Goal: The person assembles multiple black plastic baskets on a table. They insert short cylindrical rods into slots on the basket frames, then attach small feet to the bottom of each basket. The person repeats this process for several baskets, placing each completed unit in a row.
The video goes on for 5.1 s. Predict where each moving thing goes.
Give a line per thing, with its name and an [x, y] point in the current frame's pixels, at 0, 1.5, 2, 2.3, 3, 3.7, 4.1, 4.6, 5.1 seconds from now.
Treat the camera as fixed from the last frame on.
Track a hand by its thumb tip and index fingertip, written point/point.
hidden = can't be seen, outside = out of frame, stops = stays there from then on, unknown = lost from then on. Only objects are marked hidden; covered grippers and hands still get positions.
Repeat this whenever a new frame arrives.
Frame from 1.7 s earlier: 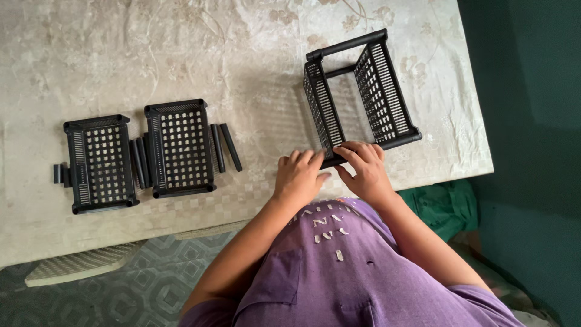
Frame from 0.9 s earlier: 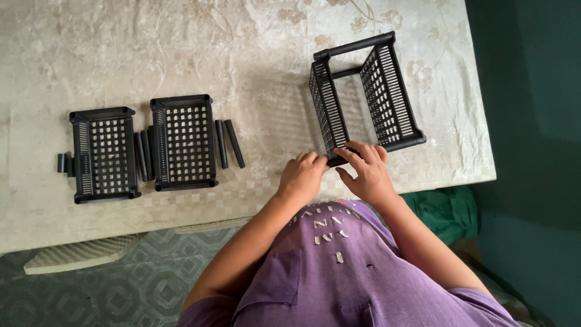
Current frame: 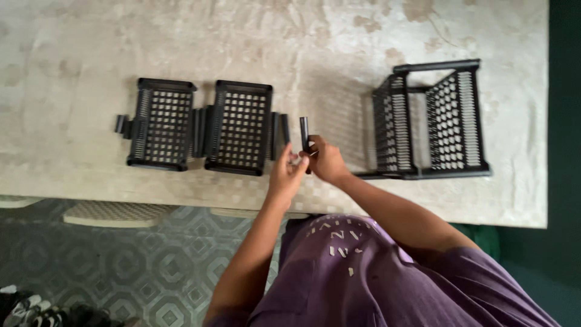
black plastic basket: [392, 125] [389, 117] [401, 122] [401, 119] [401, 115] [392, 114] stops
black plastic basket: [456, 122] [459, 119] [478, 114] [478, 121] [476, 123] [467, 119] stops
black plastic rod: [305, 141] [274, 140] stops
black plastic rod: [365, 174] [351, 174] [360, 168] [351, 154] [356, 152] [344, 150] [346, 152] [346, 154] [343, 160]
black plastic rod: [438, 65] [443, 55] [445, 102] [445, 116] [448, 116] [439, 116] [440, 117] [441, 118] [444, 120]
black plastic rod: [447, 173] [433, 162] [455, 72] [457, 74] [457, 75] [445, 74] [444, 75] [444, 75] [449, 75]
black plastic rod: hidden [403, 174] [424, 154] [424, 154] [426, 157] [423, 154] [426, 155] [427, 156] [431, 158]
left hand: [307, 159]/[291, 145] [366, 184]/[365, 169] [389, 172]/[388, 158] [381, 160]/[380, 145] [388, 172]/[388, 142] [378, 162]/[380, 143] [381, 161]/[382, 147] [384, 166]/[379, 143] [381, 166]/[373, 151]
right hand: [304, 154]/[310, 138] [385, 176]/[390, 174] [410, 149]/[421, 154] [405, 147]/[413, 145] [406, 164]/[410, 147] [403, 162]/[405, 147] [405, 162]/[405, 148] [405, 163]/[406, 149] [410, 164]/[411, 149]

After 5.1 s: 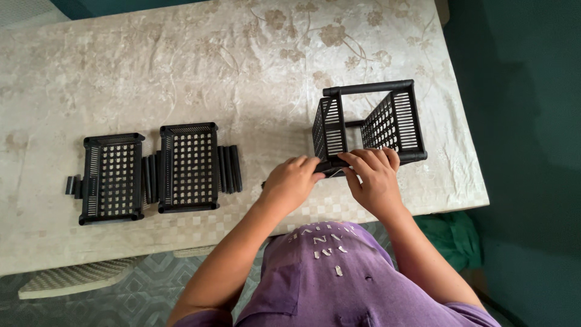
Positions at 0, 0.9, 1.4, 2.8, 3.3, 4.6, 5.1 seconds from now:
black plastic basket: [330, 130] [331, 147] [331, 147] [334, 129] [325, 130] [323, 132] [305, 133]
black plastic basket: [393, 124] [384, 138] [384, 138] [410, 122] [404, 125] [402, 114] [402, 114]
black plastic rod: [290, 175] [247, 177] [243, 172] stops
black plastic rod: [354, 124] hidden hidden [406, 136] [385, 129] [367, 113] [367, 113]
black plastic rod: hidden hidden hidden [365, 179] [353, 177] hidden hidden
black plastic rod: [369, 87] [374, 101] [374, 101] [382, 88] [375, 89] [388, 76] [388, 76]
black plastic rod: [372, 161] [383, 173] [383, 173] [385, 162] [376, 164] [365, 162] [365, 162]
left hand: [324, 175]/[316, 163] [244, 207]/[235, 197] [244, 206]/[236, 191] [354, 176]/[352, 162] [340, 176]/[340, 163] [335, 176]/[333, 163] [303, 139]/[291, 117]
right hand: [345, 168]/[342, 154] [245, 185]/[252, 169] [246, 201]/[248, 184] [373, 169]/[372, 159] [362, 170]/[356, 160] [376, 173]/[375, 151] [393, 107]/[382, 85]

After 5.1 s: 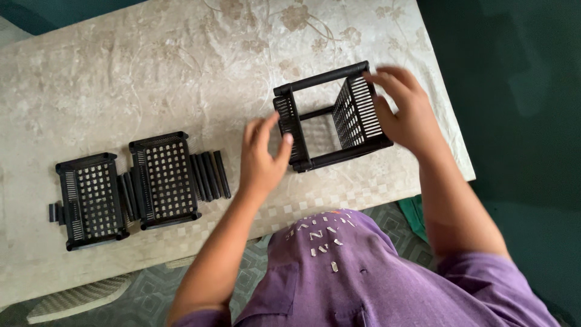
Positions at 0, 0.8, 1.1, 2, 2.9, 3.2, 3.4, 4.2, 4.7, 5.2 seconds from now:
black plastic basket: [291, 130] [300, 98] [316, 115] [305, 120] [309, 122] [310, 122] [309, 124] stops
black plastic basket: [360, 111] [370, 69] [390, 106] [377, 111] [374, 112] [375, 112] [373, 112] [369, 116] stops
black plastic rod: [316, 113] [326, 24] [359, 61] [345, 66] [340, 66] [340, 66] [338, 67] [333, 73] stops
black plastic rod: hidden [329, 87] [342, 89] [328, 90] [329, 90] [329, 91] [328, 91] [327, 93] stops
black plastic rod: [321, 78] [342, 98] [378, 164] [363, 163] [361, 164] [362, 164] [361, 165] [358, 173] [357, 170] [358, 168]
left hand: [289, 136]/[275, 114] [314, 124]/[307, 109] [333, 169]/[331, 160] [322, 176]/[321, 166] [325, 177]/[324, 168] stops
right hand: [380, 97]/[367, 75] [359, 111]/[357, 101] [370, 163]/[368, 158] [331, 173]/[329, 164] [340, 173]/[334, 166] stops

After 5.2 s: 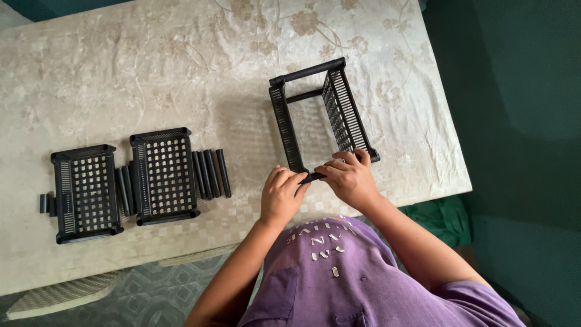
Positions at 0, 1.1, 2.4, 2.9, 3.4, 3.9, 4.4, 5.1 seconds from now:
black plastic basket: [287, 129] [296, 134] [288, 140] [290, 137] [272, 135] [270, 138] stops
black plastic basket: [347, 114] [364, 121] [358, 123] [360, 123] [338, 125] [333, 121] [334, 122] [335, 126]
black plastic rod: [309, 72] [343, 162] [343, 168] [346, 170] [317, 155] stops
black plastic rod: [304, 95] [332, 84] [321, 93] [323, 93] [297, 80] [291, 82] [292, 84] [297, 84]
black plastic rod: hidden [323, 124] [314, 128] [316, 127] [290, 114] [285, 108] [285, 112] [289, 115]
left hand: [309, 184]/[306, 174] [310, 173]/[285, 151] [310, 185]/[305, 175] [311, 183]/[306, 174] [270, 101]/[261, 84] [272, 99]/[262, 82] [272, 101]/[262, 86] [272, 117]/[254, 85]
right hand: [321, 177]/[317, 168] [360, 167]/[360, 162] [321, 180]/[316, 169] [320, 178]/[317, 168] [287, 88]/[279, 70] [279, 97]/[273, 82] [279, 98]/[274, 87] [278, 101]/[279, 90]

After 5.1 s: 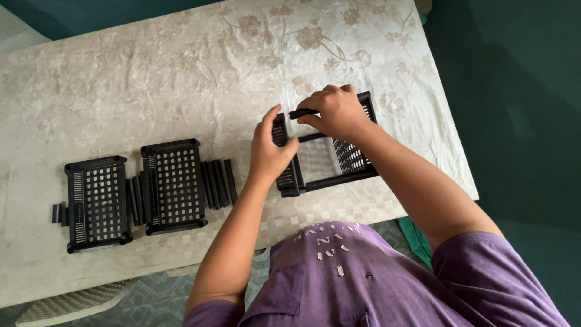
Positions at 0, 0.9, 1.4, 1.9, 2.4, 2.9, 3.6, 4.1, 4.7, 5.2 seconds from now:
black plastic basket: [287, 162] [287, 163] [276, 165] [292, 172] [267, 206] [270, 198] [266, 189] [270, 200] stops
black plastic basket: [356, 150] [361, 146] [358, 146] [380, 158] [401, 174] [381, 183] [381, 183] [381, 183] [376, 160] [381, 156]
black plastic rod: [334, 181] [345, 189] [347, 194] [362, 202] [382, 215] [359, 241] [359, 241] [359, 241] [359, 218] [377, 216]
black plastic rod: [322, 107] [326, 113] [323, 116] [348, 122] [372, 136] [349, 154] [349, 154] [349, 154] [335, 132] [341, 127]
black plastic rod: hidden hidden [313, 193] [323, 200] [334, 207] [334, 220] [334, 220] hidden hidden hidden
black plastic rod: [311, 137] [318, 139] [310, 139] [329, 145] [345, 159] [327, 171] [327, 171] [327, 171] [329, 163] [337, 156]
left hand: [294, 138]/[278, 105] [295, 141]/[281, 109] [283, 144]/[266, 110] [304, 182]/[271, 140] [252, 215]/[209, 182] [280, 246]/[268, 234] [258, 241]/[242, 230] [320, 232]/[316, 216] [368, 211]/[366, 198] [382, 219]/[375, 190]
right hand: [301, 123]/[303, 111] [312, 182]/[311, 180] [298, 150]/[295, 141] [322, 190]/[317, 174] [325, 210]/[323, 202] [292, 224]/[294, 211] [291, 223]/[304, 190] [381, 235]/[374, 229] [397, 183]/[394, 175] [399, 182]/[397, 175]

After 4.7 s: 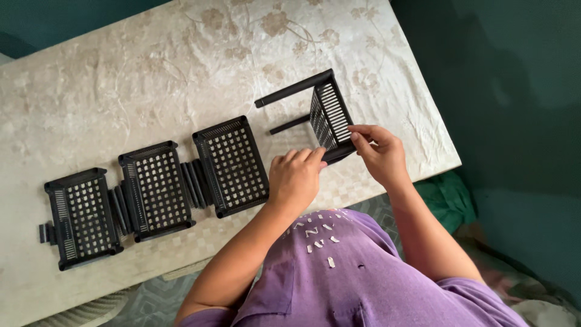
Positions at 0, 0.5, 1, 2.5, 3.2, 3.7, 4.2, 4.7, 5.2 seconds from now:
black plastic basket: [331, 115] [335, 111] [343, 109] [328, 104] [318, 109] [323, 107] [320, 103] [319, 105] [328, 104]
black plastic rod: [309, 163] [320, 156] [332, 155] [261, 164] stops
black plastic rod: [288, 91] [292, 84] [299, 84] [276, 65] [280, 98] [288, 94] [284, 91] [283, 92] [289, 90]
black plastic rod: hidden hidden hidden [318, 176] [310, 167] [314, 165] [310, 163] [309, 164] [315, 163]
black plastic rod: [290, 124] [296, 117] [307, 117] [298, 137] hidden hidden hidden hidden hidden
left hand: [326, 164]/[323, 151] [338, 169]/[328, 141] [341, 161]/[335, 143] [321, 179]/[316, 163] [328, 169]/[322, 157] [335, 168]/[326, 154] [335, 166]/[327, 147] [329, 161]/[325, 150] [318, 167]/[316, 158]
right hand: [353, 135]/[350, 129] [355, 135]/[353, 128] [360, 133]/[358, 124] [342, 145]/[343, 139] [341, 132]/[335, 134] [345, 146]/[341, 145] [344, 141]/[340, 140] [344, 141]/[340, 140] [354, 141]/[352, 138]

